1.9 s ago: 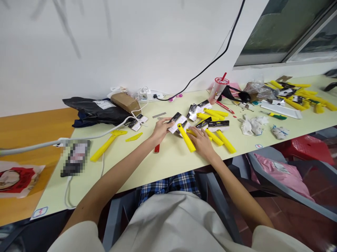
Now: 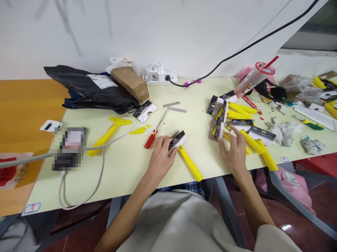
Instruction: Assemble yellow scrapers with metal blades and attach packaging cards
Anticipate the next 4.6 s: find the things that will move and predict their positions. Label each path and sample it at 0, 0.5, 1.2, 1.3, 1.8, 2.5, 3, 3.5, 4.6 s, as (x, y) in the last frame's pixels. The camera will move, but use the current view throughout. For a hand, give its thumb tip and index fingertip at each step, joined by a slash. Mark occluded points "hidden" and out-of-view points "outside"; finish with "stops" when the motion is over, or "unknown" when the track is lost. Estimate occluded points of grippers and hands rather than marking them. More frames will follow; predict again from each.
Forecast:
yellow scraper with packaging card: (184, 152) (182, 154) (192, 156) (193, 155) (194, 158) (186, 157) (213, 154) (212, 158) (150, 163)
left hand: (175, 147)/(175, 141) (182, 164)/(184, 152) (185, 166)/(186, 157) (184, 164)/(190, 156) (185, 166)/(195, 159) (184, 155)/(177, 149) (196, 169)/(204, 169) (205, 173)/(205, 169) (146, 172)/(139, 162)
right hand: (220, 139)/(222, 131) (211, 131)/(204, 125) (194, 122)/(191, 120) (193, 120)/(191, 119) (195, 138)/(191, 140) (195, 135)/(195, 138) (226, 131)/(225, 128) (237, 128)/(232, 118) (230, 133)/(228, 133)

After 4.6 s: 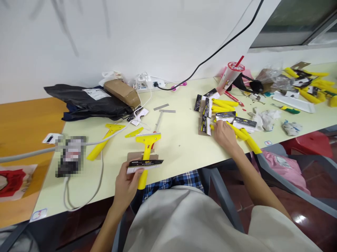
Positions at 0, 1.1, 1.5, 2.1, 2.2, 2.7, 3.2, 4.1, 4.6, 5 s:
yellow scraper with packaging card: (145, 160) (134, 159) (135, 157) (136, 155) (136, 155) (143, 144) stops
yellow scraper with packaging card: (209, 127) (209, 127) (209, 127) (202, 124) (202, 124) (210, 123) (211, 123) (197, 130) (194, 140) (192, 139)
left hand: (142, 167)/(136, 160) (133, 170)/(130, 167) (134, 167)/(130, 166) (134, 161)/(123, 152) (133, 162)/(118, 151) (171, 141)/(174, 139) (173, 139)/(174, 141) (188, 118)/(188, 119) (182, 128)/(181, 134) (177, 134)/(179, 139)
right hand: (216, 125)/(215, 126) (188, 113)/(186, 115) (196, 125)/(196, 128) (202, 123)/(198, 121) (208, 122)/(205, 119) (211, 128)/(211, 121) (214, 129)/(214, 123) (195, 133)/(193, 134) (187, 146)/(182, 145) (184, 144)/(180, 145)

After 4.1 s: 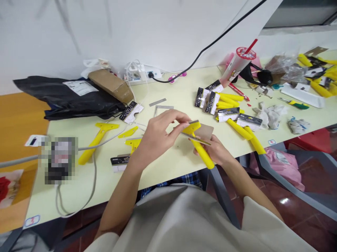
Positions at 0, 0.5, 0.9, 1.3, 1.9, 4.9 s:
yellow scraper with packaging card: (199, 145) (189, 156) (187, 156) (184, 154) (182, 147) (216, 128)
left hand: (187, 123)/(188, 124) (180, 135)/(179, 141) (175, 141)/(177, 146) (175, 141)/(177, 133) (176, 137)/(183, 132) unknown
right hand: (195, 137)/(193, 136) (186, 152)/(180, 149) (182, 151)/(178, 150) (180, 145)/(176, 153) (177, 144)/(175, 145) (177, 145)/(175, 145)

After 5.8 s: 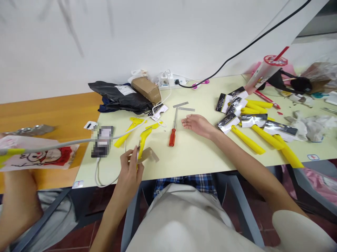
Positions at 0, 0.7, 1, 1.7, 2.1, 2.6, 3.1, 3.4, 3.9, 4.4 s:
yellow scraper with packaging card: (142, 142) (193, 151) (194, 130) (188, 127) (189, 129) (189, 131) (191, 130) (192, 131) (193, 134) (193, 130)
left hand: (140, 163)/(138, 147) (196, 162)/(190, 150) (201, 140)/(192, 125) (193, 135)/(184, 121) (194, 135)/(186, 122) (194, 137)/(187, 124) (195, 138)/(188, 125) (196, 139)/(189, 126) (196, 140)/(190, 128) (191, 131)/(180, 113)
right hand: (185, 117)/(188, 118) (191, 114)/(195, 114) (199, 108)/(198, 108) (199, 107)/(201, 107) (199, 106)/(200, 109) (192, 115)/(194, 116) (194, 119)/(195, 113) (194, 118)/(195, 116) (194, 112)/(197, 120) (198, 109)/(206, 120)

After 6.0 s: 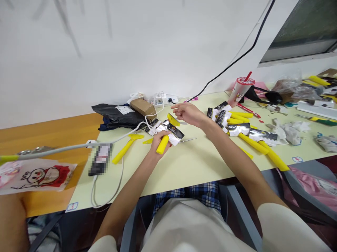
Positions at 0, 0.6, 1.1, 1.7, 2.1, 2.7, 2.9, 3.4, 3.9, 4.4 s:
yellow scraper with packaging card: (167, 134) (170, 139) (172, 141) (174, 141) (171, 140) (171, 139) (171, 140) (170, 140) (166, 136) (147, 127)
red-handled screwdriver: (185, 140) (185, 140) (185, 140) (185, 140) (185, 140) (185, 140) (185, 140) (185, 140) (185, 140) (162, 146)
left hand: (171, 131)/(170, 122) (171, 135)/(173, 126) (170, 134)/(177, 128) (178, 143)/(179, 128) (174, 141)/(176, 126) (173, 140)/(175, 125) (173, 140)/(175, 126) (172, 141)/(174, 125) (167, 139)/(168, 123) (148, 130)/(147, 116)
right hand: (175, 112)/(174, 109) (170, 116)/(168, 111) (170, 117)/(177, 116) (175, 115)/(178, 114) (175, 117)/(177, 117) (176, 123)/(175, 125) (176, 124)/(175, 125) (176, 124)/(176, 122) (178, 116)/(178, 117) (164, 151)/(162, 148)

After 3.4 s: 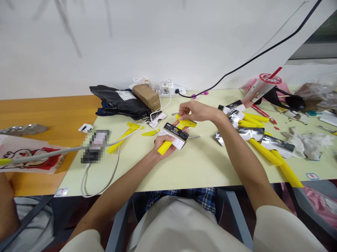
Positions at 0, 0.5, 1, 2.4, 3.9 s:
yellow scraper with packaging card: (173, 136) (169, 131) (148, 118) (175, 135) (178, 139)
red-handled screwdriver: (192, 137) (192, 137) (162, 142) (218, 90) hidden
left hand: (176, 139)/(179, 119) (170, 135)/(173, 116) (149, 122)/(150, 105) (176, 138)/(179, 122) (180, 141)/(184, 125)
right hand: (182, 119)/(182, 117) (186, 110)/(185, 112) (164, 147)/(163, 143) (206, 87)/(206, 54) (196, 94)/(195, 72)

